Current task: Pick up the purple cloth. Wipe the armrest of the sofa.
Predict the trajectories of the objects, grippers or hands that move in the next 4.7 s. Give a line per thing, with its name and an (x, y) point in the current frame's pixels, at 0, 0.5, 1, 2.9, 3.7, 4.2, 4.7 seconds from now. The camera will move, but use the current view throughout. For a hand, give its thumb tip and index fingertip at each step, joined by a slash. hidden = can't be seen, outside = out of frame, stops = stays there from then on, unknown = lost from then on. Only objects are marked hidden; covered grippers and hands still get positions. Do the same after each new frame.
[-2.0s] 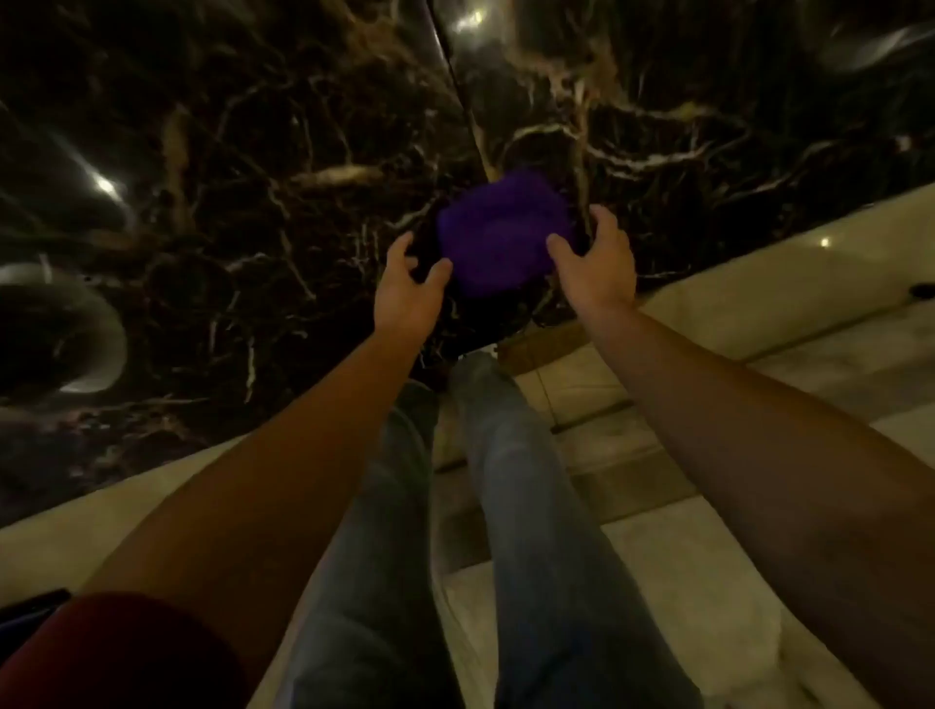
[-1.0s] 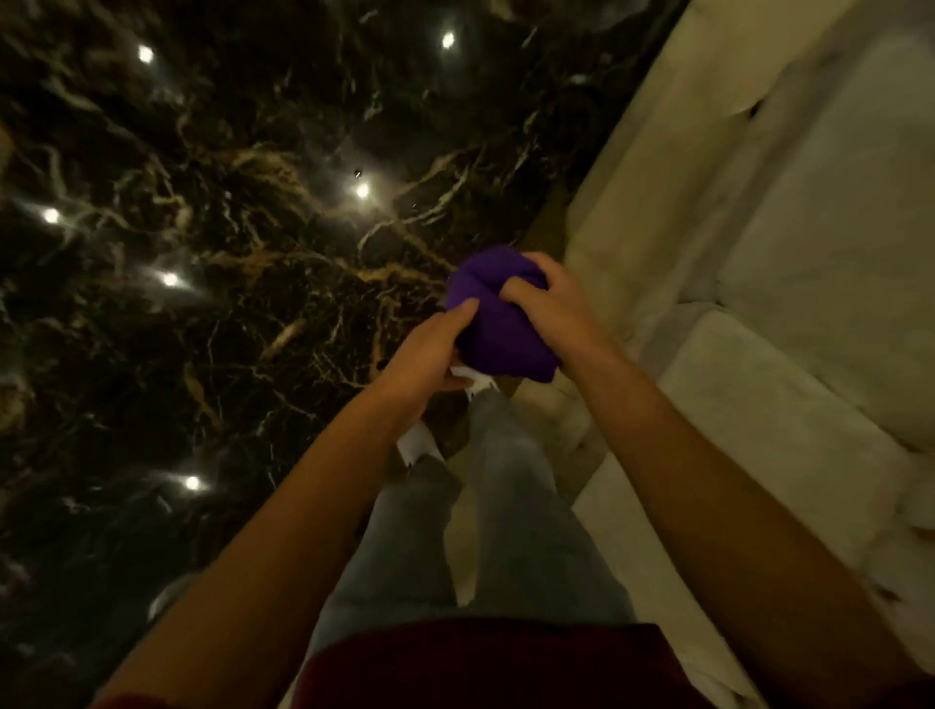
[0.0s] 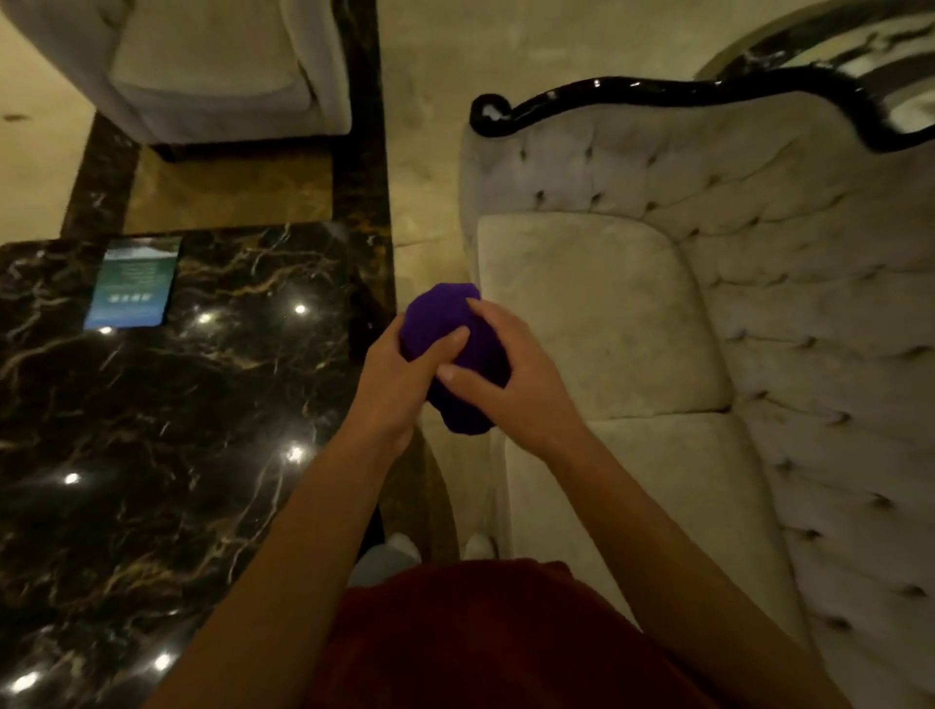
purple cloth: (456, 355) (432, 207) (461, 135) (529, 96) (555, 84) (566, 81) (590, 80)
left hand: (459, 329)/(444, 301) (427, 182)/(442, 189) (444, 130)/(448, 119) (484, 133)/(465, 115) (484, 113)/(475, 100) (490, 110)/(483, 93) (512, 102)/(510, 102)
right hand: (445, 364)/(471, 299) (398, 218)/(448, 166) (439, 147)/(474, 109) (510, 101)/(516, 91) (537, 85)/(553, 76) (548, 83)/(565, 75) (571, 70)/(582, 78)

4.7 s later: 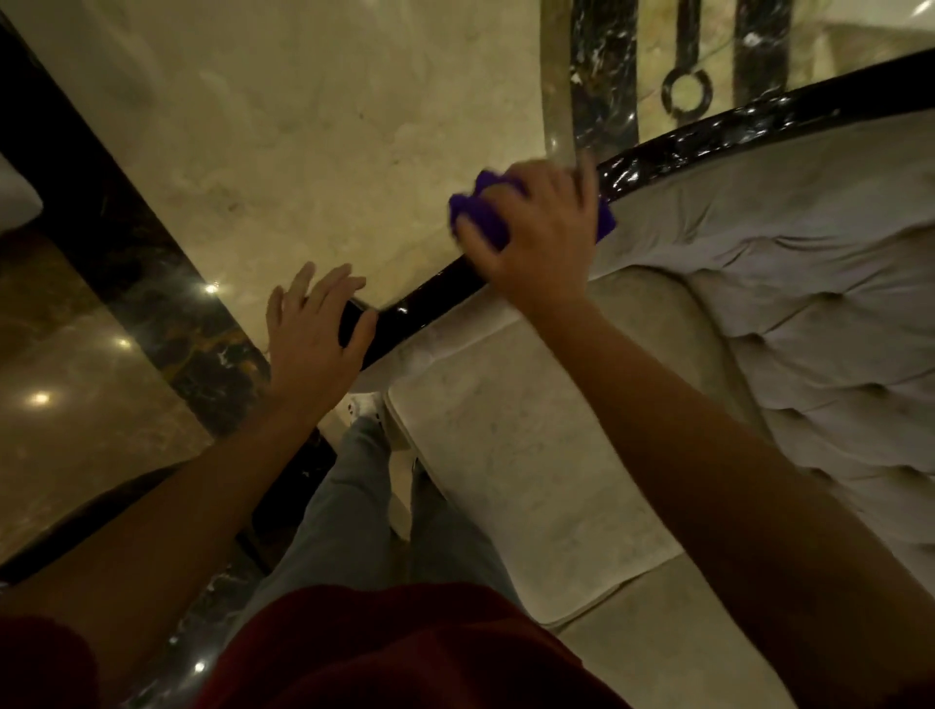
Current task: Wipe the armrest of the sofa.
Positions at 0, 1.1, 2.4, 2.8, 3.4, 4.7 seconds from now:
purple cloth: (519, 213) (643, 143) (707, 107) outside outside outside
left hand: (366, 309)/(356, 285) (546, 165)/(532, 193) (604, 191)/(580, 185) (892, 111)/(832, 76) outside/(911, 55) outside/(904, 63)
right hand: (468, 216)/(494, 201) (599, 149)/(611, 134) (666, 108)/(687, 72) outside outside outside

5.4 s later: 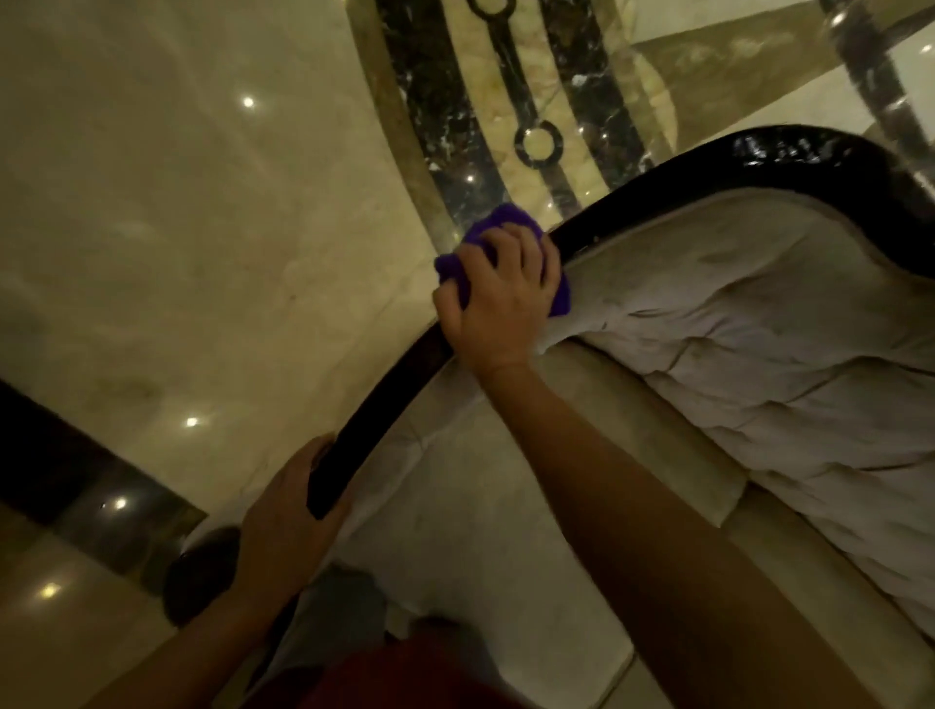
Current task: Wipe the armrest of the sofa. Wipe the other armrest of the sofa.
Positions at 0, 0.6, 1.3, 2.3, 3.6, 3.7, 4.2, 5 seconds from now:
purple cloth: (503, 263) (321, 458) outside outside outside outside outside outside
left hand: (357, 482)/(327, 437) (296, 515)/(309, 466) outside outside outside outside outside outside
right hand: (449, 284)/(462, 267) (289, 489)/(308, 419) outside outside outside outside outside outside

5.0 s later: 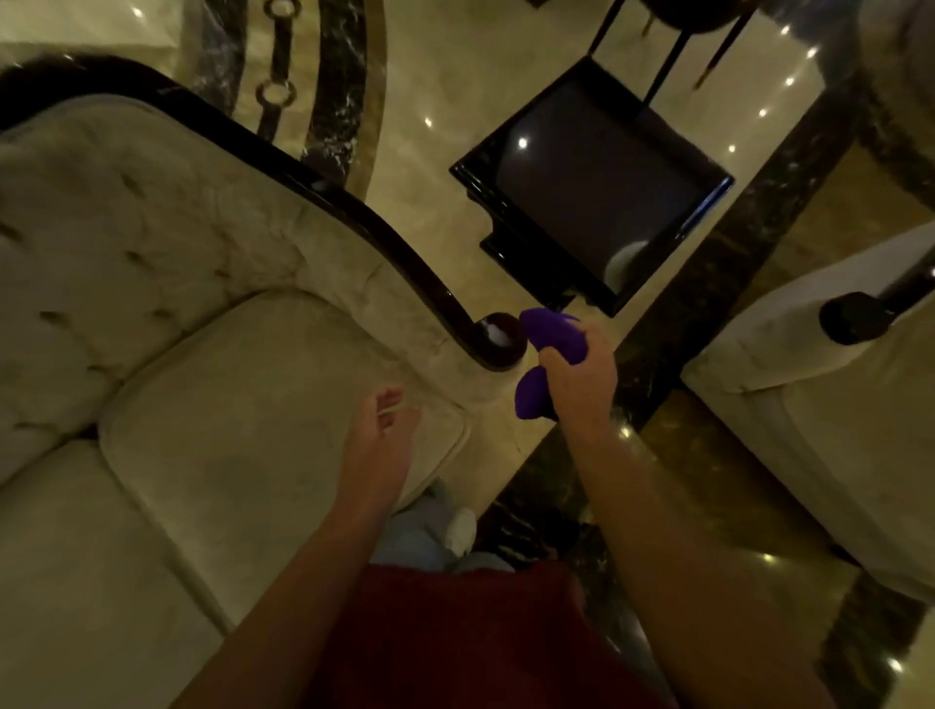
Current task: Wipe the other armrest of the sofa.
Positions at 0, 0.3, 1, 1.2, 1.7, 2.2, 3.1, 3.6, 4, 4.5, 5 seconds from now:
purple cloth: (548, 358) (534, 341) (484, 325) (471, 315) (413, 272) (348, 212) (227, 142) (182, 116) (131, 82) outside outside
left hand: (410, 398)/(406, 385) (414, 315)/(405, 310) (417, 295)/(406, 302) (370, 281)/(373, 286) (343, 249)/(312, 270) (295, 227)/(257, 230) (158, 160)/(112, 135) (177, 161)/(122, 130) (184, 167)/(130, 135) (185, 168)/(132, 136) (127, 195)/(91, 152)
right hand: (544, 349)/(566, 319) (533, 328)/(535, 302) (478, 336)/(485, 304) (458, 327)/(467, 297) (402, 282)/(412, 249) (344, 227)/(350, 191) (221, 153)/(226, 115) (167, 101)/(167, 68) (99, 64)/(86, 34) outside outside

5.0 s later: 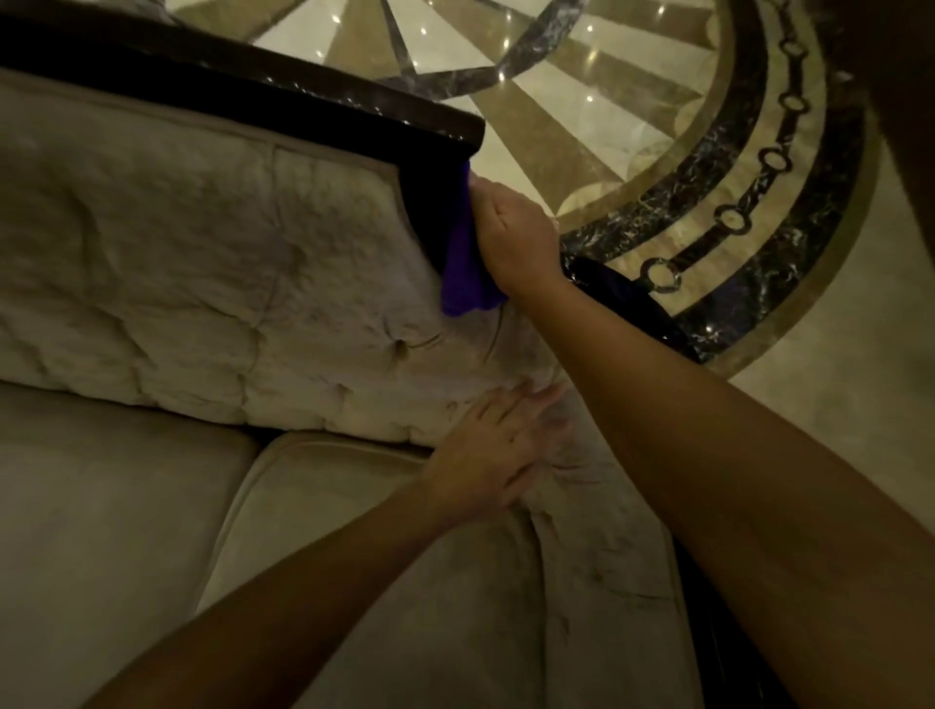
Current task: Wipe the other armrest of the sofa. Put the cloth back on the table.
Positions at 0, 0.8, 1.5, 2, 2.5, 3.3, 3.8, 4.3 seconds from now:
purple cloth: (469, 256) (468, 262) (482, 273) (502, 258) (609, 315) outside outside hidden
left hand: (539, 456)/(563, 407) (381, 153)/(366, 71) (386, 158)/(373, 74) (380, 151)/(360, 69) (425, 291)/(383, 212) (541, 650)/(512, 570) outside unknown
right hand: (476, 177)/(472, 226) (484, 199)/(483, 219) (487, 210)/(499, 237) (512, 220)/(524, 225) (611, 300)/(640, 262) outside outside unknown

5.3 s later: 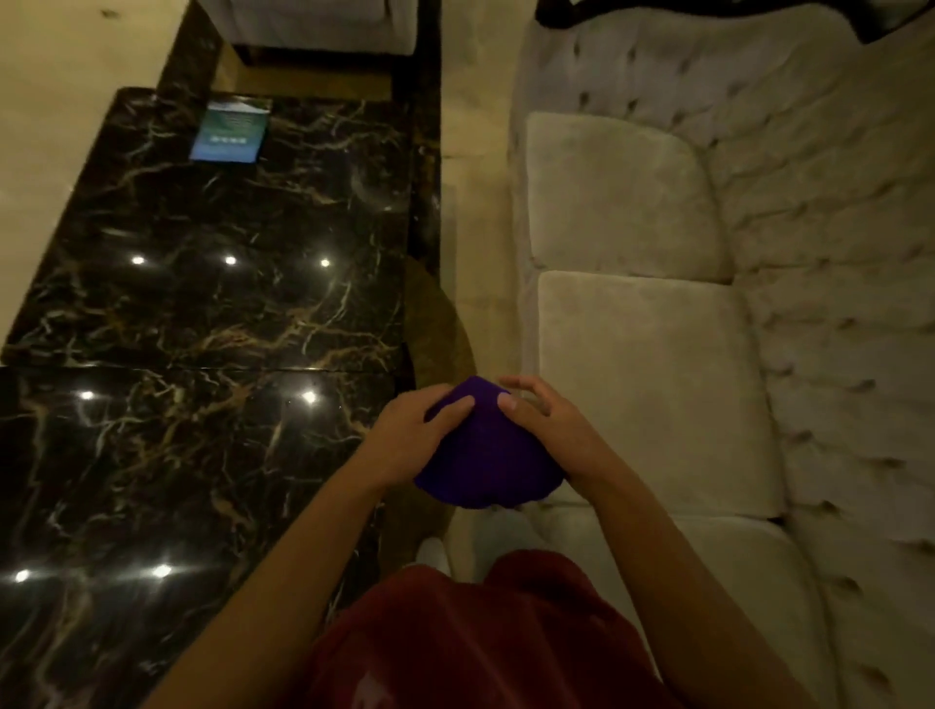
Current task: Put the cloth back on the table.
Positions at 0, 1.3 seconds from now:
purple cloth: (485, 447) (351, 374)
left hand: (470, 394)/(480, 411) (341, 384)/(338, 399)
right hand: (496, 395)/(493, 381) (350, 356)/(347, 349)

